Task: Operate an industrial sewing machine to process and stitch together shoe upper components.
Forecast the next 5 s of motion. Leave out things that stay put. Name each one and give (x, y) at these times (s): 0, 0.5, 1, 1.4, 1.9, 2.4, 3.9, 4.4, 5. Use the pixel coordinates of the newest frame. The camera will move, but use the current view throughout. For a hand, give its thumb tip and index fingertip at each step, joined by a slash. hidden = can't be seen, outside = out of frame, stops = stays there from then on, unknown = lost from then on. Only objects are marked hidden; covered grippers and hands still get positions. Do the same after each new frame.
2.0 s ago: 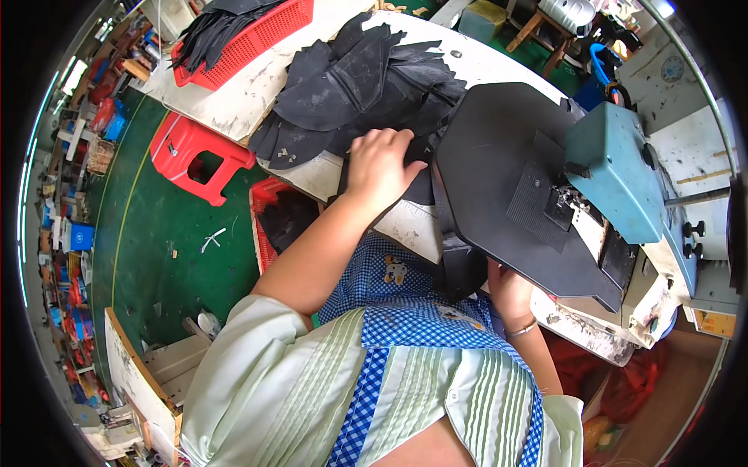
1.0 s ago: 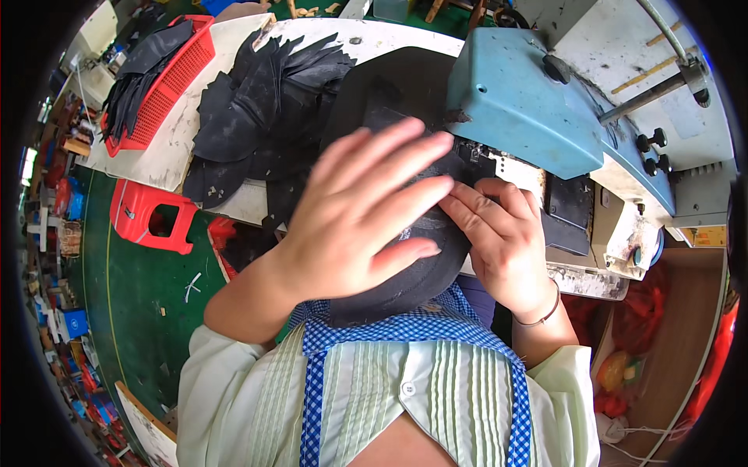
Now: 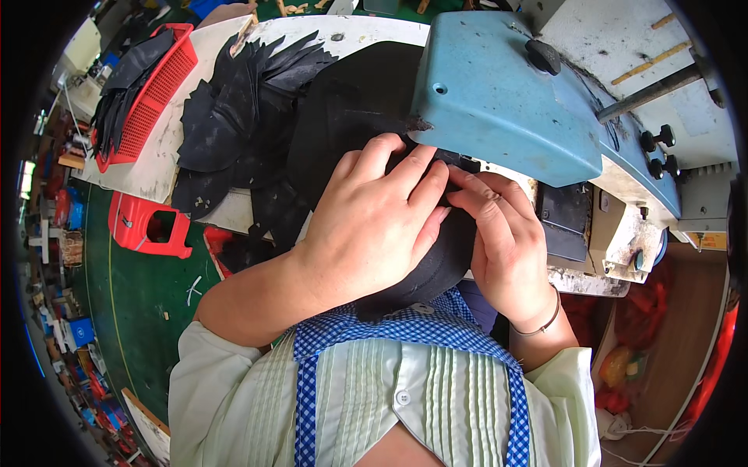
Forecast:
black leather shoe upper piece: (403, 216) (404, 215) (402, 211) (398, 206) (384, 200) (378, 190) (376, 161) (367, 146) (350, 114)
left hand: (428, 213)/(436, 166) (428, 213)/(433, 166) (427, 209)/(433, 162) (428, 203)/(433, 179) (424, 208)/(428, 172) (422, 189)/(430, 152) (405, 176)/(422, 146) (405, 203)/(422, 150) (410, 166)/(406, 112)
right hand: (468, 227)/(458, 195) (469, 229)/(459, 193) (467, 231)/(456, 193) (470, 230)/(459, 188) (469, 225)/(457, 181) (477, 227)/(454, 176) (476, 220)/(457, 178) (478, 220)/(459, 182) (477, 220)/(458, 187)

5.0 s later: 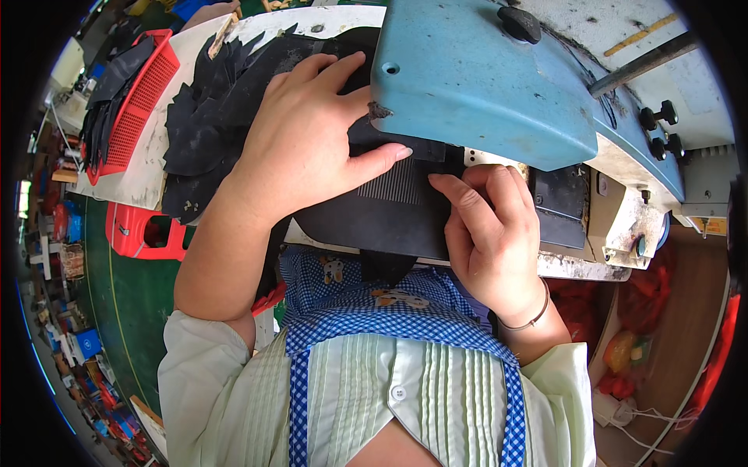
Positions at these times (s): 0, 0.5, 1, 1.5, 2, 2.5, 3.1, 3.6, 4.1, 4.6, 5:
black leather shoe upper piece: (327, 105) (325, 160) (317, 216) (295, 263) (395, 242) (384, 263) stops
black leather shoe upper piece: hidden hidden (185, 127) (185, 127) (185, 127) (200, 118) (192, 126) (321, 201) (369, 202) stops
left hand: (391, 155)/(384, 99) (386, 213)/(376, 143) (283, 133)/(279, 123) (225, 188)/(219, 183) (185, 150)/(169, 144) (200, 115)/(193, 120) (203, 119)/(191, 126) (282, 222)/(274, 166) (400, 214)/(409, 171) (405, 199)/(414, 158) (406, 186)/(414, 153)
right hand: (466, 208)/(441, 175) (466, 210)/(459, 188) (405, 256)/(392, 238) (334, 269)/(339, 247) (428, 218)/(428, 206) (420, 262)/(412, 250) (428, 281)/(417, 282) (416, 261)/(397, 227) (448, 232)/(428, 177) (453, 217)/(435, 167) (455, 211)/(439, 177)

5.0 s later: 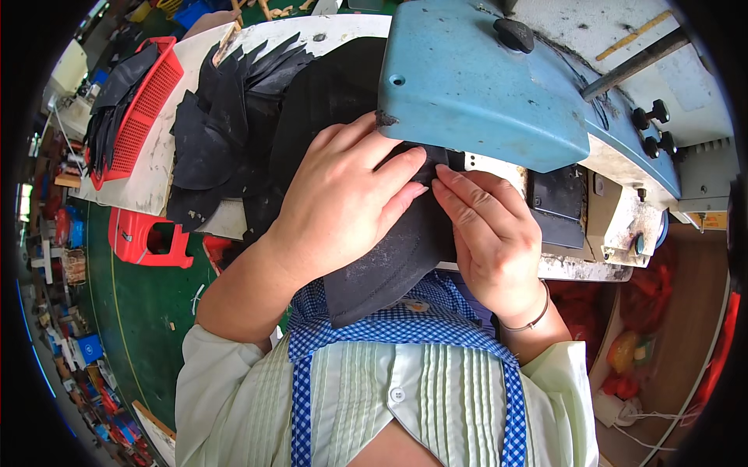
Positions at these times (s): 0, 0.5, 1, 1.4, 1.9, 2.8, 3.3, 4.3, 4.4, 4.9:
black leather shoe upper piece: (376, 204) (372, 194) (374, 186) (374, 174) (372, 161) (355, 146) (346, 114) (312, 245) (322, 244) (396, 259)
black leather shoe upper piece: (214, 119) (214, 119) (214, 119) (214, 119) (214, 119) (214, 119) (214, 119) (214, 119) (214, 119) (230, 128)
left hand: (410, 191)/(417, 160) (413, 191)/(416, 152) (400, 171)/(411, 142) (393, 156)/(405, 133) (396, 169)/(406, 137) (380, 198)/(402, 135) (394, 168)/(386, 110) (205, 161)/(199, 155) (203, 158)/(195, 153) (215, 130)/(206, 124)
right hand: (457, 214)/(441, 181) (455, 231)/(444, 181) (456, 217)/(440, 178) (459, 217)/(442, 181) (459, 213)/(441, 180) (460, 213)/(441, 180) (461, 212)/(441, 179) (385, 300)/(366, 288) (391, 293)/(373, 280) (415, 287)/(410, 247)

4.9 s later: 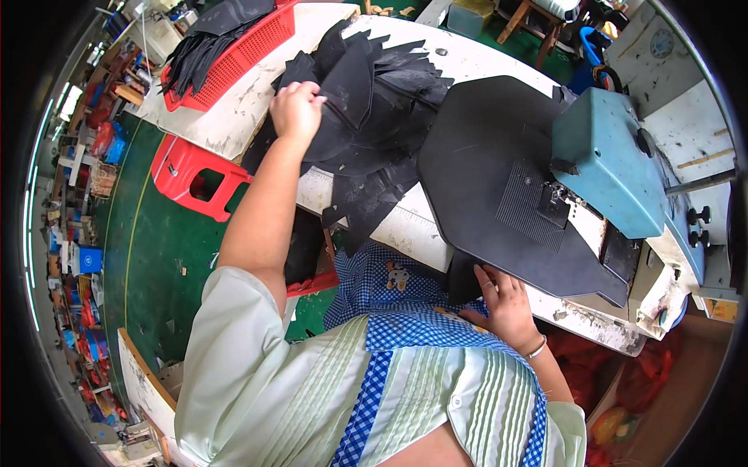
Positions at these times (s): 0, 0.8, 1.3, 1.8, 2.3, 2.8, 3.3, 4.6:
black leather shoe upper piece: (464, 278) hidden hidden hidden hidden hidden (495, 285) (495, 285)
black leather shoe upper piece: (339, 103) (492, 219) (496, 225) (500, 226) (493, 225) (492, 213) (499, 201) (494, 166)
left hand: (319, 100)/(311, 91) (447, 218)/(440, 173) (510, 236)/(532, 200) (513, 224)/(537, 191) (523, 214)/(533, 195) (521, 208)/(532, 183) (524, 191)/(543, 180) (509, 215)/(536, 166)
right hand: (469, 308)/(479, 271) (535, 279)/(540, 236) (545, 259)/(547, 213) (545, 258)/(551, 214) (544, 266)/(551, 221) (547, 253)/(549, 219) stops

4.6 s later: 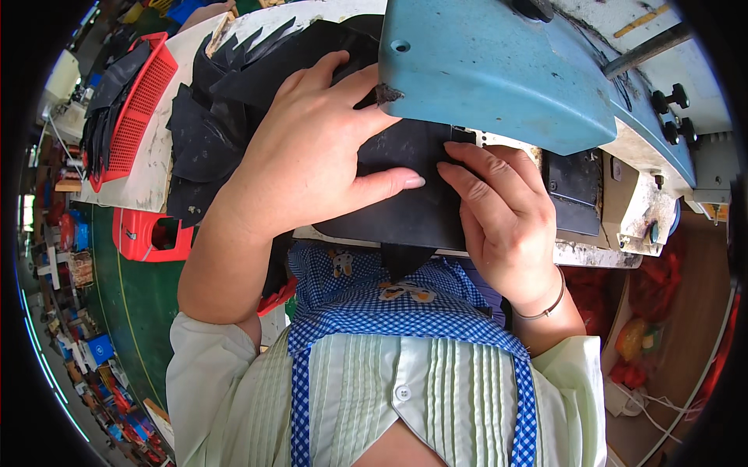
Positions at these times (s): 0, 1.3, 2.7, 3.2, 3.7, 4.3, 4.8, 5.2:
black leather shoe upper piece: (356, 126) (338, 194) (398, 247) hidden hidden hidden hidden hidden
black leather shoe upper piece: (207, 118) (207, 118) (236, 115) (325, 206) (370, 191) (387, 187) (379, 195) (373, 180)
left hand: (400, 173)/(411, 104) (370, 263)/(379, 205) (217, 117)/(204, 115) (272, 196)/(263, 145) (400, 213)/(413, 153) (420, 195)/(431, 135) (419, 179)/(420, 149) (419, 171)/(422, 135)
right hand: (473, 196)/(448, 165) (413, 294)/(415, 219) (421, 276)/(412, 240) (413, 252)/(374, 217) (451, 230)/(426, 176) (467, 203)/(449, 162) (465, 219)/(452, 165) (470, 203)/(448, 159)

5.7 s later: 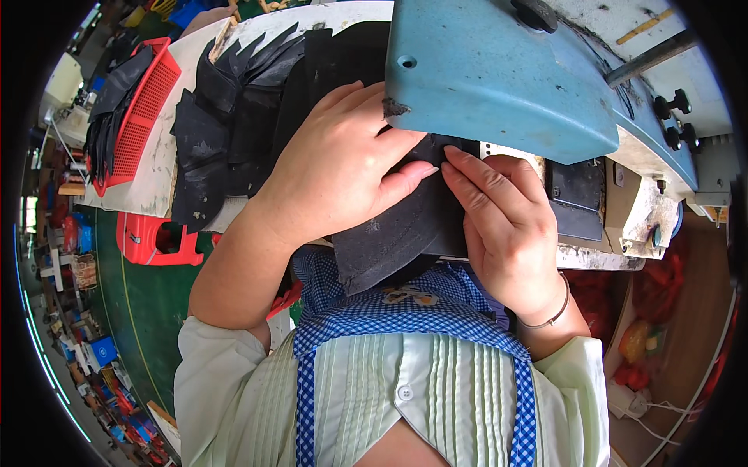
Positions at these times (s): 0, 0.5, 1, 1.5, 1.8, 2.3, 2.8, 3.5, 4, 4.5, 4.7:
black leather shoe upper piece: (374, 173) (375, 161) (372, 149) (357, 135) (351, 116) (330, 78) (328, 197) (324, 208) (336, 213) (405, 248) (405, 246)
left hand: (420, 171)/(423, 132) (410, 161)/(418, 126) (391, 193)/(408, 138) (394, 192)/(412, 122) (405, 174)/(401, 110) (404, 128)/(394, 66) (388, 259)/(384, 190) (245, 98)/(250, 96) (299, 100)/(300, 102) (202, 132)/(208, 140) (262, 91)/(239, 94)
right hand: (475, 208)/(451, 166) (475, 209)/(451, 167) (476, 208)/(450, 171) (465, 216)/(451, 177) (466, 215)/(452, 179) (466, 211)/(453, 178) (449, 236)/(454, 200) (420, 281)/(379, 242) (415, 276)/(382, 240) (433, 254)/(408, 228) (429, 266)/(413, 224)

